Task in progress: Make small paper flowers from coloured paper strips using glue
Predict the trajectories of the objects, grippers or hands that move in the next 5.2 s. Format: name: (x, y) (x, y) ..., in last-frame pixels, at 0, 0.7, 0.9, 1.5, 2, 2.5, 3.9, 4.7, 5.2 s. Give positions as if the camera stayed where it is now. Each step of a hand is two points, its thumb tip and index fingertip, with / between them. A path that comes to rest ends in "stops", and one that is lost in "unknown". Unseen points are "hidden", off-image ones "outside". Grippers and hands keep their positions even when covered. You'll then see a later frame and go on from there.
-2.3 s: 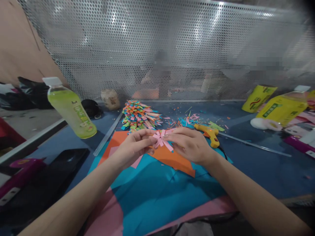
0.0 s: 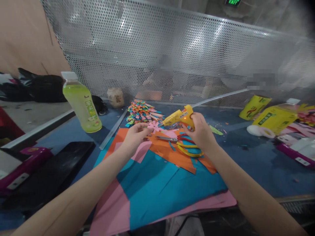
small pink and blue paper flower: (155, 127) (154, 126) (155, 126) (152, 126) (154, 127) (153, 123) (155, 123) (153, 123) (145, 117)
yellow hot glue gun: (181, 117) (181, 117) (182, 116) (181, 117) (182, 117) (197, 116) (203, 131) (202, 136) (202, 136)
left hand: (155, 127)/(151, 126) (156, 127)/(152, 126) (156, 127)/(152, 126) (153, 126)/(149, 126) (154, 127)/(150, 127) (152, 124)/(148, 124) (154, 126)/(151, 125) (149, 123)/(154, 115) (141, 116)/(146, 109)
right hand: (184, 124)/(186, 119) (185, 124)/(186, 118) (185, 124)/(186, 119) (185, 124)/(185, 118) (185, 124)/(184, 119) (193, 122)/(199, 118) (202, 131)/(210, 132) (184, 143)/(183, 137) (178, 142)/(179, 136)

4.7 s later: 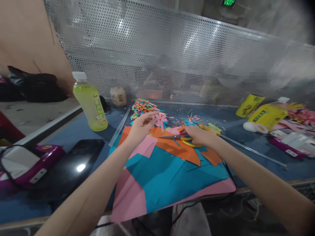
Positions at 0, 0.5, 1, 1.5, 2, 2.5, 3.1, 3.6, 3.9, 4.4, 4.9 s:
small pink and blue paper flower: (160, 119) (153, 114) (159, 119) (158, 118) (157, 116) (160, 118) (156, 117) (166, 125) (169, 128) (171, 127) (172, 125)
left hand: (158, 120)/(161, 112) (149, 114)/(154, 107) (154, 117)/(159, 110) (154, 116)/(158, 110) (152, 115)/(156, 108) (155, 117)/(159, 110) (151, 116)/(153, 109) (162, 126)/(162, 120) (164, 128)/(166, 124) (168, 126)/(169, 121) (169, 124)/(170, 119)
right hand: (187, 139)/(186, 134) (183, 137)/(183, 132) (180, 138)/(181, 134) (178, 139)/(180, 135) (177, 142)/(180, 137) (177, 142)/(179, 137) (179, 142)/(184, 139) (173, 133)/(172, 131) (176, 134)/(174, 134) (177, 134)/(177, 132) (178, 133)/(179, 133)

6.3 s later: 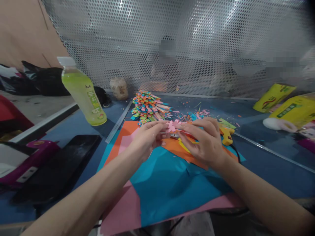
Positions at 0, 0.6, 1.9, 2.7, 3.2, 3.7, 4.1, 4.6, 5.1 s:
small pink and blue paper flower: (174, 126) (180, 125) (179, 129) (179, 129) (179, 129) (180, 125) (183, 127) (184, 129) (185, 132)
left hand: (169, 125)/(170, 123) (176, 126)/(178, 120) (177, 127)/(175, 128) (178, 129)/(175, 129) (178, 129)/(176, 130) (170, 133)/(179, 132) (170, 137)/(181, 138) (172, 139)/(185, 143) (173, 142)/(186, 146)
right hand: (183, 135)/(178, 131) (188, 126)/(197, 115) (189, 124)/(191, 118) (186, 127)/(189, 120) (188, 125)/(189, 120) (191, 123)/(189, 130) (189, 129)/(189, 128) (189, 130)/(189, 131) (187, 133)/(189, 131)

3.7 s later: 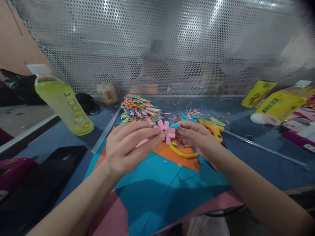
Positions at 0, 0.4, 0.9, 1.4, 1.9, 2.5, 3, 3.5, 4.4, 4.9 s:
small pink and blue paper flower: (166, 131) (168, 133) (170, 135) (171, 138) (172, 138) (166, 132) (167, 132) (166, 131) (172, 135) (173, 136)
left hand: (156, 140)/(164, 139) (156, 144)/(166, 145) (158, 147)/(170, 150) (159, 149)/(172, 152) (160, 147)/(172, 149) (165, 132)/(162, 131) (165, 133)/(163, 134) (157, 139)/(165, 137) (161, 145)/(176, 147) (161, 146)/(173, 146)
right hand: (177, 128)/(176, 135) (174, 135)/(175, 133) (175, 135)/(176, 136) (173, 138)/(175, 136) (174, 136)/(176, 135) (176, 132)/(176, 119) (175, 134)/(175, 124) (175, 126)/(175, 138) (173, 135)/(175, 137) (175, 134)/(177, 138)

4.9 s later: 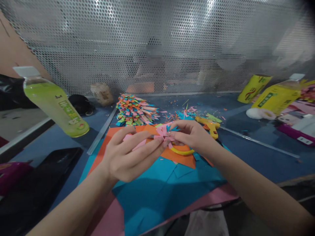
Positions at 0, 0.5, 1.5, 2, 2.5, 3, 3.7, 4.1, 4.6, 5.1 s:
small pink and blue paper flower: (166, 136) (157, 127) (161, 133) (160, 134) (160, 133) (159, 133) (160, 134) (161, 134) (153, 130) (155, 133)
left hand: (154, 146)/(166, 146) (151, 127)/(150, 125) (156, 132)/(156, 131) (156, 133)/(157, 133) (158, 134)/(158, 130) (158, 134)/(157, 131) (160, 135)/(158, 129) (159, 134)/(156, 130) (153, 130)/(150, 127) (163, 145)/(164, 142)
right hand: (168, 134)/(169, 137) (175, 121)/(178, 126) (167, 130)/(172, 130) (166, 134)/(173, 132) (166, 132)/(173, 131) (165, 136)/(172, 130) (160, 144)/(165, 130) (161, 145)/(163, 130) (163, 138)/(160, 140) (152, 156)/(145, 152)

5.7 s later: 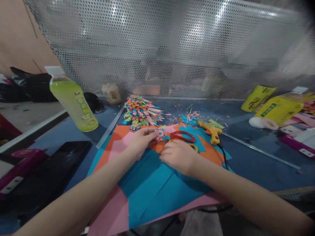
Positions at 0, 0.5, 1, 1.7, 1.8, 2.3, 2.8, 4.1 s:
small pink and blue paper flower: (162, 134) (156, 131) stops
left hand: (161, 132)/(159, 131) (155, 128)/(152, 128) (152, 127)/(148, 128) (153, 128)/(150, 129) stops
right hand: (163, 160)/(163, 161) (155, 166)/(148, 163) (148, 161)/(144, 158) (172, 166)/(169, 170) (174, 160)/(170, 162) (172, 170)/(164, 170) (175, 169)/(167, 165) (175, 170)/(163, 158)

